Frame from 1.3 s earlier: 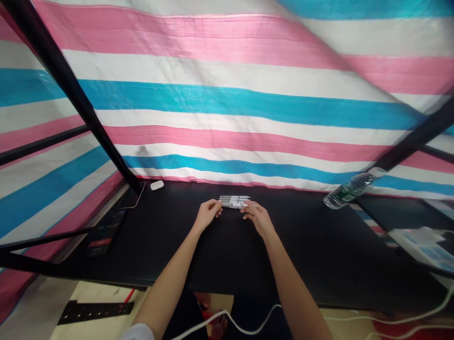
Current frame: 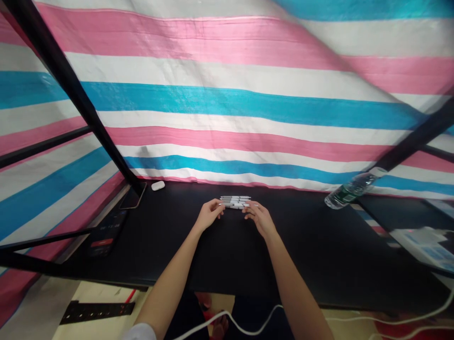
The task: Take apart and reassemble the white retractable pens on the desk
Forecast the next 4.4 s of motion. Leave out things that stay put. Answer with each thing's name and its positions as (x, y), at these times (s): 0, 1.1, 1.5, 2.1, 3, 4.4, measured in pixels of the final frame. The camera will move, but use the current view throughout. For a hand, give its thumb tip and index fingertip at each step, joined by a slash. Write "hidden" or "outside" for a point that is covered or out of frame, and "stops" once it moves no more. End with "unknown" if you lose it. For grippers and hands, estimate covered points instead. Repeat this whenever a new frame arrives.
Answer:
white retractable pen (main barrel): (236, 205) (236, 212) (245, 212) (247, 214) (251, 214) (254, 205)
grey pen grip section: (226, 204) (227, 207) (213, 200) (219, 213) (218, 212) (218, 202)
thin black ink refill: hidden hidden (228, 205) (233, 210) (236, 213) (235, 221)
left hand: (226, 205)/(225, 206) (225, 205)/(226, 203) (217, 199)/(217, 198) (220, 214)/(220, 213) (225, 213)/(226, 215) (217, 201)/(221, 198)
right hand: (250, 203)/(246, 203) (235, 216)/(233, 211) (242, 212)/(239, 210) (243, 214)/(240, 212) (250, 215)/(245, 213) (254, 205)/(251, 207)

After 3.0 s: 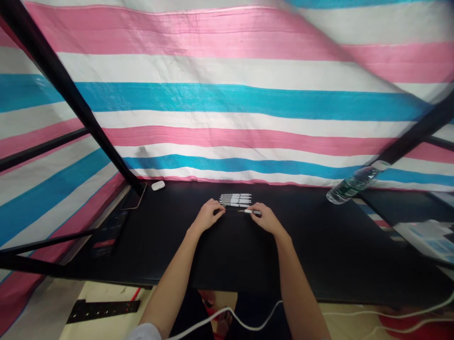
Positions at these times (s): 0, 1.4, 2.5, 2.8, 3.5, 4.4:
white retractable pen (main barrel): (252, 212) (254, 203) stops
grey pen grip section: (219, 211) (218, 201) (213, 198) (215, 200) (216, 197) (213, 197)
left hand: (225, 211)/(227, 213) (217, 199)/(221, 196) (217, 199)/(211, 198) (219, 201)/(214, 200) (218, 198)/(217, 193) (217, 199)/(214, 195)
right hand: (251, 213)/(246, 211) (254, 202)/(251, 205) (253, 201)/(257, 200) (251, 202)/(255, 202) (255, 199)/(252, 195) (256, 199)/(256, 196)

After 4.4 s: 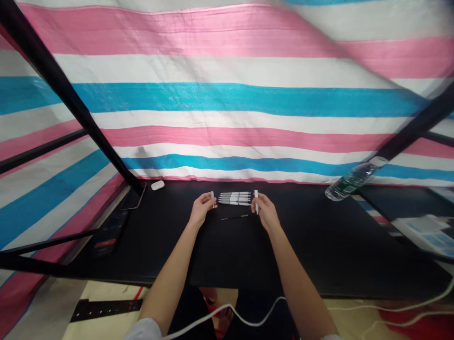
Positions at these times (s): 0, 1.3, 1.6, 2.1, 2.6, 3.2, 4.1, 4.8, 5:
white retractable pen (main barrel): (256, 201) (258, 205) (258, 206) (257, 204) (261, 210) stops
thin black ink refill: (235, 217) (235, 217) (235, 217) (235, 217) (232, 218) (234, 203) (232, 199) stops
left hand: (216, 197)/(214, 193) (210, 203)/(211, 200) (210, 204)/(211, 202) (211, 202)/(212, 200) (218, 203)/(223, 203) (228, 208)/(227, 207) (221, 198)/(221, 197) stops
right hand: (255, 197)/(255, 194) (259, 205)/(256, 201) (259, 207)/(257, 205) (257, 204)/(254, 200) (240, 216)/(239, 218) (242, 204)/(242, 206) (249, 198)/(246, 197) (254, 196)/(251, 195) (252, 197)/(249, 196)

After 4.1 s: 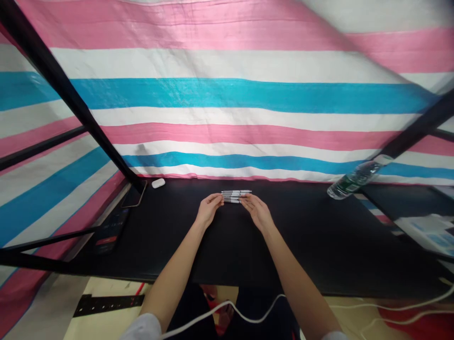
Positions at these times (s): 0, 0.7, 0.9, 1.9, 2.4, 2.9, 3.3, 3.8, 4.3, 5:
thin black ink refill: (233, 197) (232, 196) (233, 195) (232, 199) (233, 199) (233, 209) (233, 215) stops
left hand: (222, 196)/(222, 195) (219, 194)/(218, 193) (221, 196)/(220, 195) (227, 200)/(226, 198) (229, 201)/(227, 197) (227, 210)/(228, 211) (227, 216)/(229, 217) (218, 201)/(220, 202) (210, 202)/(212, 202) (211, 199)/(212, 202)
right hand: (250, 196)/(247, 195) (255, 194)/(252, 194) (253, 195)/(250, 194) (246, 198)/(243, 197) (248, 198)/(244, 196) (241, 211)/(238, 211) (240, 217)/(237, 216) (239, 216)/(237, 216) (239, 215)/(237, 215) (240, 213)/(238, 212)

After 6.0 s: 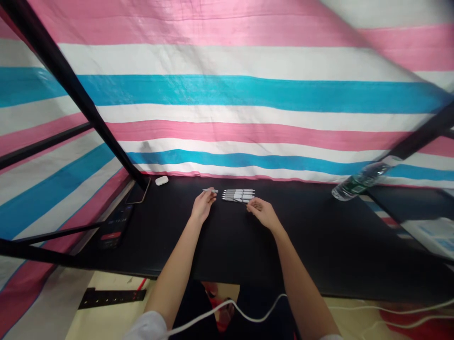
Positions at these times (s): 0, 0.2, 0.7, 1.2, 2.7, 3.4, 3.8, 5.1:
white retractable pen (main barrel): hidden hidden hidden hidden hidden (266, 198) (258, 194) (249, 199)
grey pen grip section: (210, 190) (211, 190) (215, 191) (219, 191) (222, 193) (220, 191) (219, 191) (225, 196)
thin black ink refill: (240, 200) (241, 198) (243, 194) (241, 192) (238, 194) (232, 192) (232, 193) (235, 198)
left hand: (211, 190)/(213, 188) (211, 189)/(214, 188) (215, 190)/(215, 189) (219, 191)/(220, 189) (224, 193)/(225, 191) (221, 192)/(222, 190) (219, 191)/(220, 190) (226, 194)/(228, 195)
right hand: (247, 205)/(248, 208) (251, 199)/(252, 200) (264, 192)/(264, 192) (261, 192)/(259, 192) (251, 198)/(251, 192) (265, 198)/(264, 199) (261, 195)/(261, 194) (247, 200)/(245, 198)

